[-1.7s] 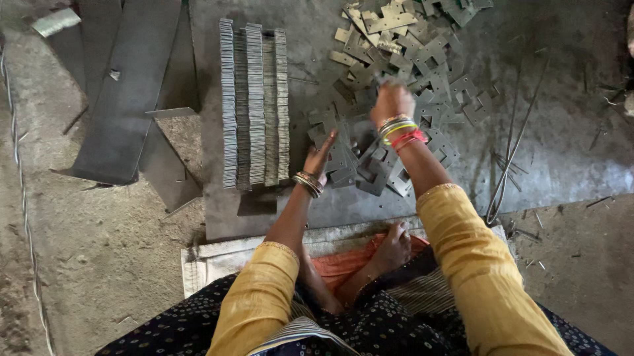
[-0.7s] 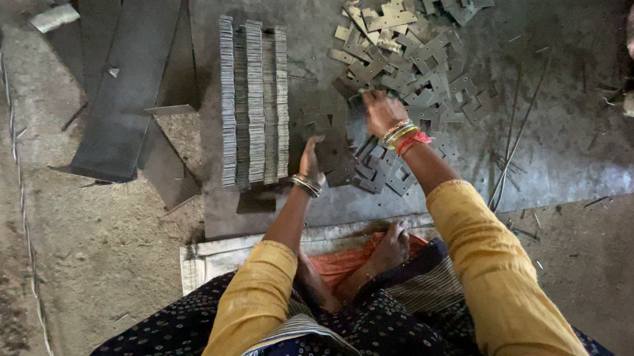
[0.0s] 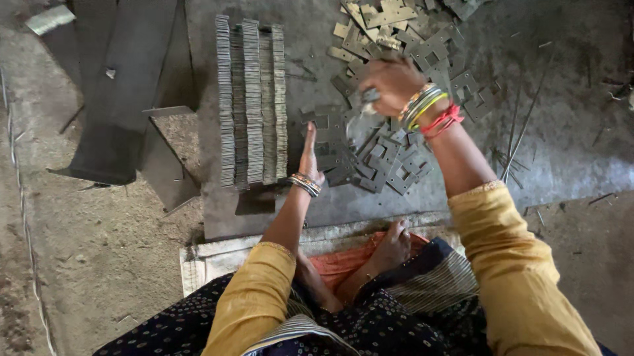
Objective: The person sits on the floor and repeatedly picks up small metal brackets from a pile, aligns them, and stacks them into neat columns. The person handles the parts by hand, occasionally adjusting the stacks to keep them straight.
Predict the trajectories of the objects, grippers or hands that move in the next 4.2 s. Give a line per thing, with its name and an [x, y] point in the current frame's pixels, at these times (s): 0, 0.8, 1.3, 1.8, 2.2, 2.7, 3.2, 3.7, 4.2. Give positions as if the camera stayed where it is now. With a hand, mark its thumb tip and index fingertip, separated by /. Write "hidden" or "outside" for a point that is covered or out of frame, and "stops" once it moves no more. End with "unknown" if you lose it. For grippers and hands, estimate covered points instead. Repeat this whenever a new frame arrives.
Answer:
left hand: [309, 134]/[310, 129] [321, 133]/[320, 140] [328, 140]/[330, 135] [312, 136]/[322, 132] [323, 143]/[326, 141] [316, 137]/[323, 131] [331, 140]/[334, 137] [329, 144]/[329, 138] [340, 155]/[329, 144]
right hand: [377, 103]/[364, 95] [360, 110]/[372, 100] [420, 127]/[415, 107] [413, 104]/[418, 87] [418, 125]/[416, 104] [392, 127]/[389, 109] [380, 124]/[372, 104] [372, 111]/[376, 101] [370, 150]/[378, 124]

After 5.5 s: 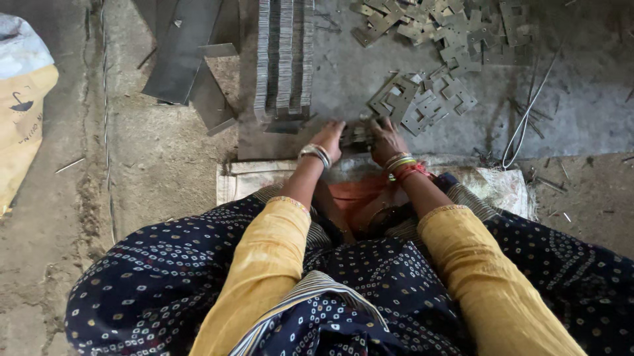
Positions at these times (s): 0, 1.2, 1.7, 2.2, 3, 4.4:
long row of stacked metal brackets: [285, 44] [285, 44] [285, 44] outside outside outside
bunch of notched metal brackets: [356, 135] [275, 114] [274, 114] [284, 77] [294, 68] [298, 68]
small dark metal block: [283, 127] [283, 127] [283, 127] [273, 87] [276, 77] hidden
left hand: [335, 148]/[342, 120] [238, 127]/[237, 107] [242, 126]/[240, 101] [255, 100]/[248, 71] [271, 69]/[264, 63] [274, 69]/[267, 54]
right hand: [375, 144]/[366, 119] [293, 138]/[292, 111] [291, 135]/[274, 110] [307, 99]/[286, 72] [284, 106]/[291, 54] [299, 56]/[298, 45]

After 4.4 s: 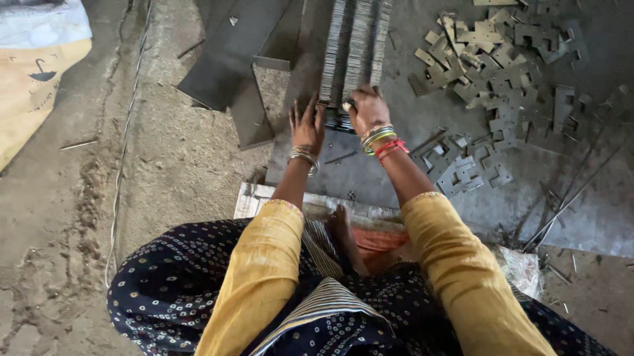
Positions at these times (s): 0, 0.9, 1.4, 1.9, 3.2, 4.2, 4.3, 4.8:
small dark metal block: hidden [350, 81] [384, 113] [399, 122] [348, 126] [344, 121] stops
left hand: [322, 111]/[317, 96] [326, 109]/[318, 93] [318, 100]/[314, 92] [313, 94]/[307, 86] [326, 94]/[316, 79] [328, 97]/[317, 102] [329, 102]/[314, 96] [321, 107]/[314, 94]
right hand: [350, 107]/[351, 97] [363, 97]/[370, 90] [382, 124]/[391, 108] [398, 126]/[401, 117] [373, 135]/[372, 123] [349, 135]/[340, 119] [347, 137]/[338, 116] [333, 152]/[336, 118]

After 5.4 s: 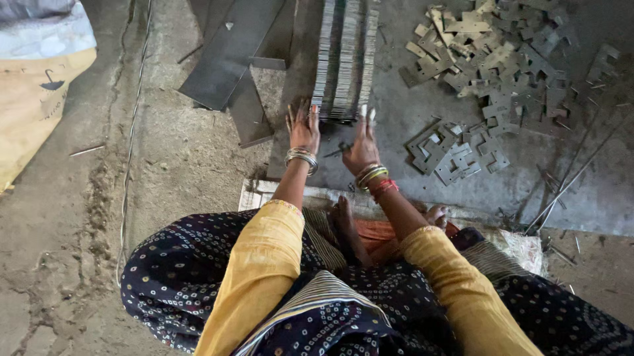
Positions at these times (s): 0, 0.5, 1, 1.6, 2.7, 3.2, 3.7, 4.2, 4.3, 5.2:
second bunch of notched metal brackets: hidden hidden hidden [386, 136] [420, 156] [400, 151] [398, 133] [391, 152] [391, 153] [394, 157]
left hand: [315, 110]/[306, 102] [318, 113]/[308, 101] [322, 106]/[301, 99] [402, 125]/[398, 132] [401, 129]/[418, 149] [405, 148]/[403, 138] [393, 150]/[390, 134] [390, 151]/[403, 141] [390, 149]/[399, 137] [400, 148]/[391, 137]
right hand: [348, 146]/[366, 107] [345, 151]/[340, 118] [359, 153]/[352, 120] [487, 169]/[494, 160] [451, 161]/[457, 156] [451, 168]/[449, 155] [460, 165]/[466, 155] [442, 159]/[431, 141] [445, 161]/[434, 145] [453, 171]/[452, 150]

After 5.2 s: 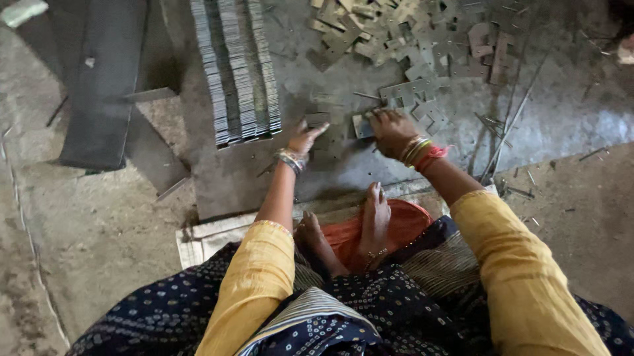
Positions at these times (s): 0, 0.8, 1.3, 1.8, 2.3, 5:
left hand: [324, 126]/[314, 116] [316, 126]/[310, 123] [321, 138]/[320, 132] [321, 133]/[318, 127] [324, 134]/[319, 125] unknown
right hand: [379, 134]/[370, 113] [402, 105]/[399, 95] [420, 87]/[430, 72] [401, 110]/[417, 87] [410, 123]/[425, 106] [288, 206]/[277, 195]

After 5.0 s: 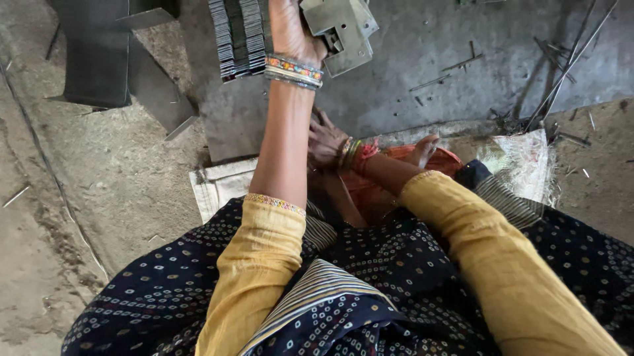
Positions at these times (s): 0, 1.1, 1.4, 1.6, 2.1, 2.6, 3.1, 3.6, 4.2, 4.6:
second bunch of notched metal brackets: hidden [320, 8] [334, 23] [341, 45] [378, 40] [368, 58] [365, 51] [360, 47] [356, 51] [349, 48]
right hand: [309, 161]/[297, 147] [311, 155]/[298, 140] [356, 94]/[346, 78] [408, 19]/[415, 2] [383, 62]/[392, 24] [380, 75]/[384, 50] [379, 63]/[393, 21] [375, 68]/[376, 31] [365, 72]/[372, 36] [361, 74]/[368, 36]

